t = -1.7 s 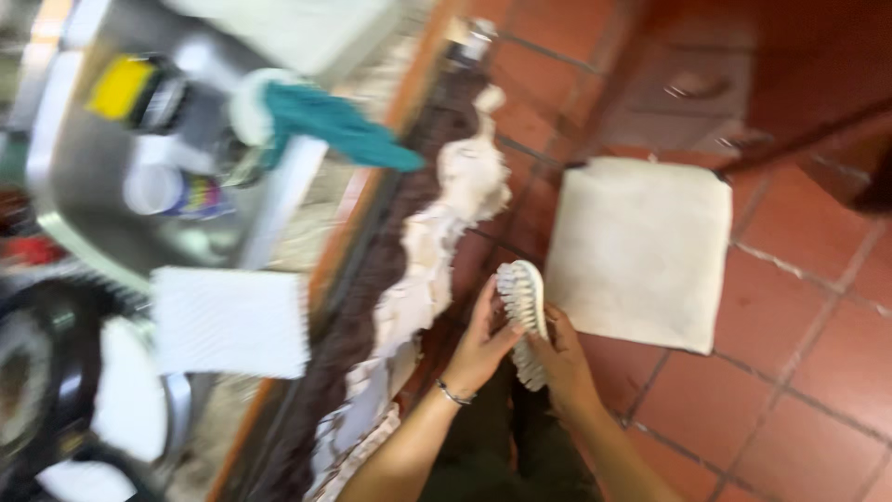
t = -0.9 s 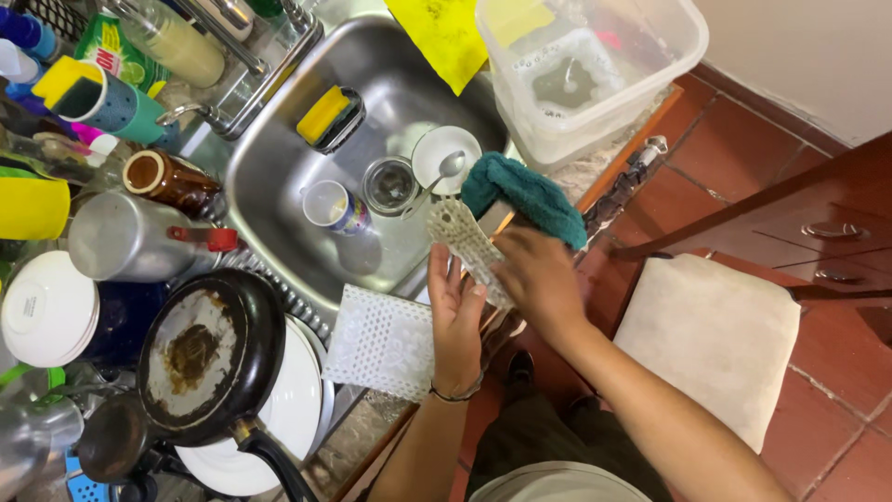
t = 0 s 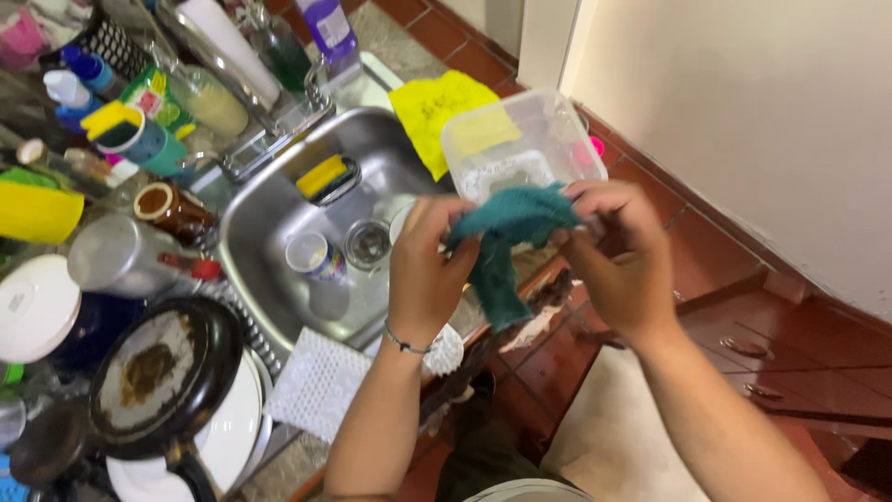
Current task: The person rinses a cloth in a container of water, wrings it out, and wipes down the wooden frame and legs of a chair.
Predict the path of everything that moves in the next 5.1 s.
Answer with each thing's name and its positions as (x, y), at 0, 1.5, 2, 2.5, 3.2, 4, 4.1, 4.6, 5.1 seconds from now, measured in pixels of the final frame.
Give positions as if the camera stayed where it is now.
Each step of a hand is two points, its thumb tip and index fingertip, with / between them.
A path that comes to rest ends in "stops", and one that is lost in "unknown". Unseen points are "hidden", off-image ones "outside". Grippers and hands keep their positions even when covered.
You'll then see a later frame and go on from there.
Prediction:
teal cloth: (509, 230) (519, 273) (510, 234) (508, 171) (520, 235) (498, 227) (493, 233) (487, 241) (540, 115)
left hand: (472, 233)/(469, 210) (486, 227)/(506, 182) (515, 283)/(497, 156) (505, 230)/(493, 159) (494, 218)/(482, 108) (547, 173)/(540, 147) (546, 167)/(540, 138) (541, 159)/(534, 114) (564, 119)/(546, 83)
right hand: (563, 234)/(580, 208) (552, 283)/(499, 274) (536, 245)/(501, 211) (486, 160)/(487, 110) (475, 171)/(478, 184) (501, 97)/(485, 96) (503, 95)/(490, 94) (526, 86)/(514, 80) (558, 126)/(511, 140)

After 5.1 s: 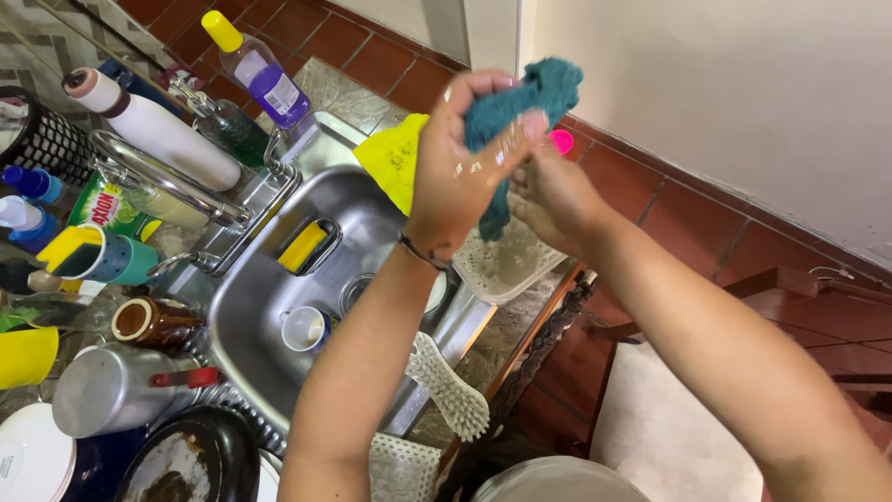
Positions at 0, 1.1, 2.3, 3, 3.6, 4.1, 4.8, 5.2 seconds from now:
teal cloth: (513, 114) (473, 119) (481, 115) (520, 141) (730, 338) (773, 421) (809, 375) (720, 318)
left hand: (542, 120)/(514, 82) (443, 98)/(445, 113) (455, 73)/(446, 96) (480, 149)/(492, 139) (691, 325)/(687, 310) (715, 378)/(742, 398) (670, 313)/(652, 283) (680, 310)/(681, 279)
right hand: (533, 119)/(485, 140) (467, 196)/(483, 188) (459, 206)/(478, 196) (520, 264)/(521, 188) (788, 345)/(785, 344) outside/(879, 428) outside (737, 335)/(748, 290)

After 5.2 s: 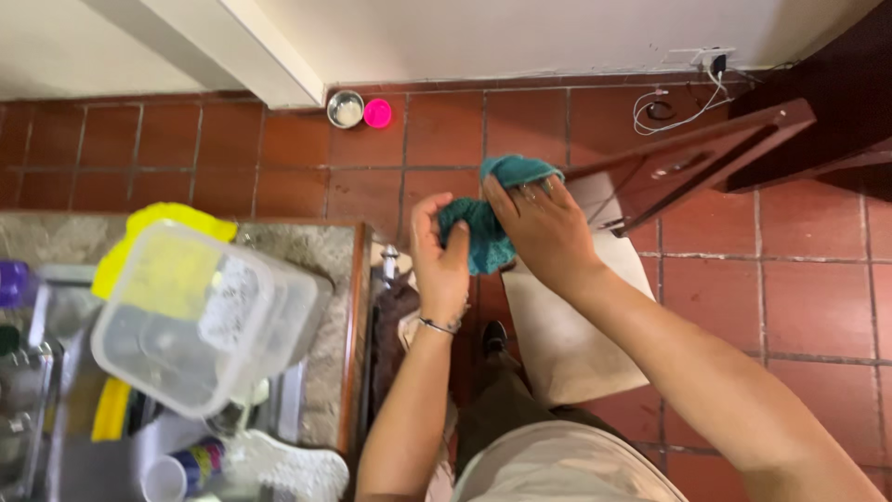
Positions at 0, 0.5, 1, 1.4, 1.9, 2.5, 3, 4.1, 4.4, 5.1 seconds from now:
teal cloth: (491, 216) (495, 204) (530, 203) (619, 193) (526, 194) (719, 182) (720, 195) (710, 204) (723, 202) (662, 238)
left hand: (463, 223)/(450, 196) (481, 237)/(462, 211) (499, 234)/(499, 206) (585, 238)/(600, 209) (512, 247)/(522, 209) (677, 194)/(677, 168) (685, 194)/(678, 180) (692, 188)/(685, 172) (682, 188)/(680, 171) (684, 195)/(677, 168)
right hand: (508, 225)/(493, 183) (504, 238)/(491, 194) (532, 239)/(536, 169) (651, 183)/(641, 165) (504, 239)/(502, 228) (728, 209)/(717, 161) (724, 202)/(719, 179) (694, 225)/(736, 146) (704, 219)/(725, 157) (657, 230)/(662, 191)

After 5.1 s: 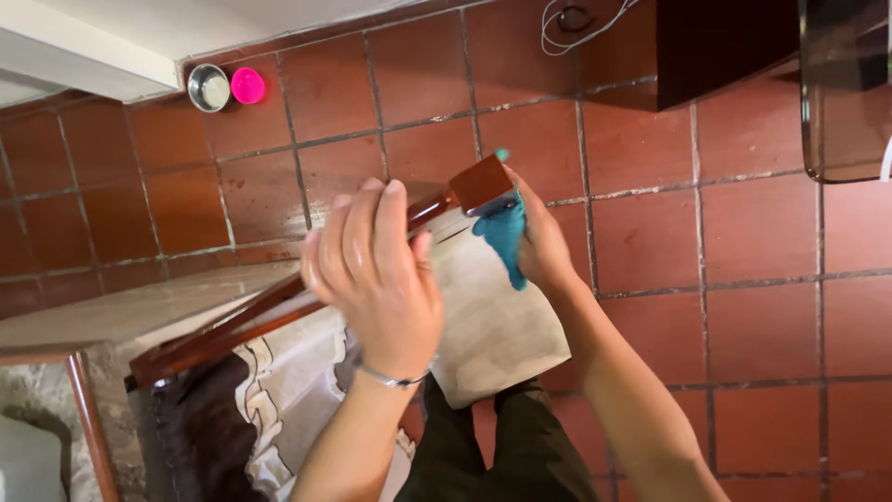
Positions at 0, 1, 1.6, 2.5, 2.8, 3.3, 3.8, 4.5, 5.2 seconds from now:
teal cloth: (502, 230) (545, 215) (438, 233) (224, 254) (388, 262) (456, 188) (451, 259) (522, 223) (541, 237)
left hand: (425, 231)/(402, 199) (424, 292)/(401, 272) (228, 301)/(202, 270) (187, 298)/(228, 256) (210, 286)/(233, 246) (210, 298)/(192, 262) (361, 295)/(340, 260) (397, 320)/(366, 271) (400, 312)/(364, 274)
right hand: (494, 223)/(500, 170) (522, 236)/(541, 212) (438, 251)/(456, 217) (226, 296)/(228, 272) (387, 281)/(388, 259) (459, 206)/(449, 196) (458, 249)/(463, 219) (524, 244)/(514, 239) (541, 249)/(533, 237)

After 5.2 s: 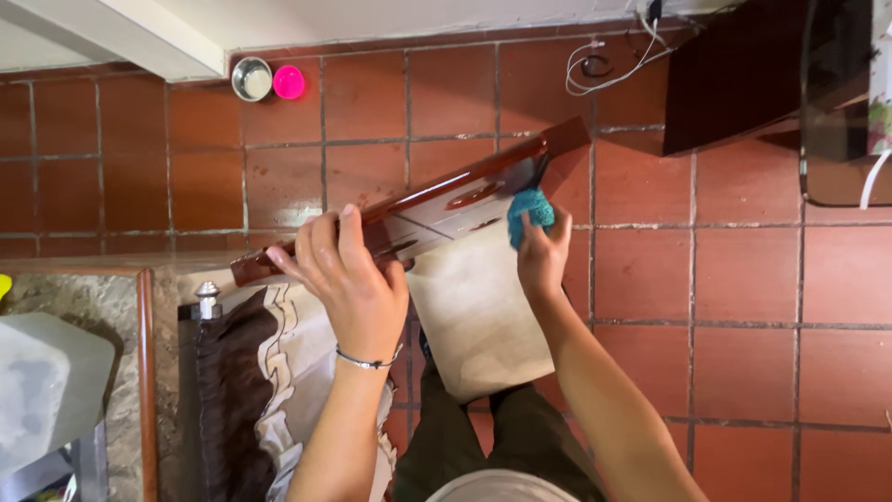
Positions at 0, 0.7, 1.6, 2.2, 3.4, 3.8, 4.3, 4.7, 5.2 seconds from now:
teal cloth: (530, 216) (540, 233) (580, 362) (528, 297) (559, 296) (544, 197) (532, 206) (566, 193) (471, 192)
left hand: (384, 261)/(351, 210) (381, 255)/(348, 215) (488, 378)/(467, 341) (477, 317)/(480, 283) (524, 337)/(513, 292) (443, 295)/(408, 293) (477, 246)/(445, 259) (483, 236)/(443, 243) (474, 238)/(461, 236)
right hand: (529, 228)/(522, 215) (526, 242)/(541, 219) (572, 374)/(584, 349) (529, 306)/(532, 289) (554, 298)/(562, 277) (558, 193)/(561, 208) (543, 195)/(535, 212) (567, 180)/(583, 192) (482, 176)/(475, 207)

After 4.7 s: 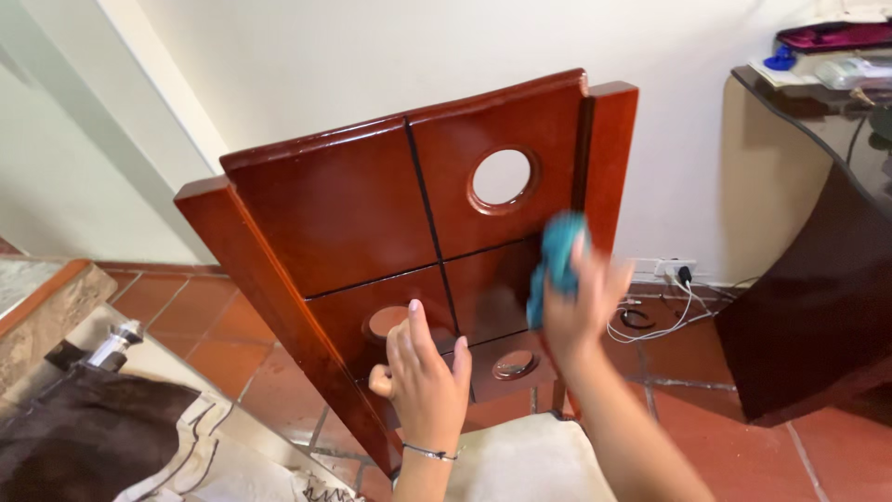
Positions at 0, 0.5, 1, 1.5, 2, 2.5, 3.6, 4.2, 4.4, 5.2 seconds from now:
teal cloth: (557, 265) (454, 149) (376, 146) (314, 121) (271, 126) (449, 120) (300, 352) (310, 371) (355, 398) (435, 268)
left hand: (461, 342)/(412, 306) (450, 347)/(434, 322) (450, 350)/(440, 331) (444, 355)/(440, 335) (444, 350)/(437, 329) (435, 354)/(432, 335) (249, 332)/(237, 314) (246, 335)/(232, 312) (244, 339)/(224, 314) (302, 341)/(263, 320)
right hand: (558, 264)/(575, 243) (467, 157)/(455, 141) (404, 170)/(380, 146) (352, 140)/(305, 97) (304, 146)/(241, 100) (475, 138)/(447, 77) (324, 360)/(302, 346) (320, 383)/(294, 365) (374, 399)/(336, 390) (435, 277)/(438, 285)

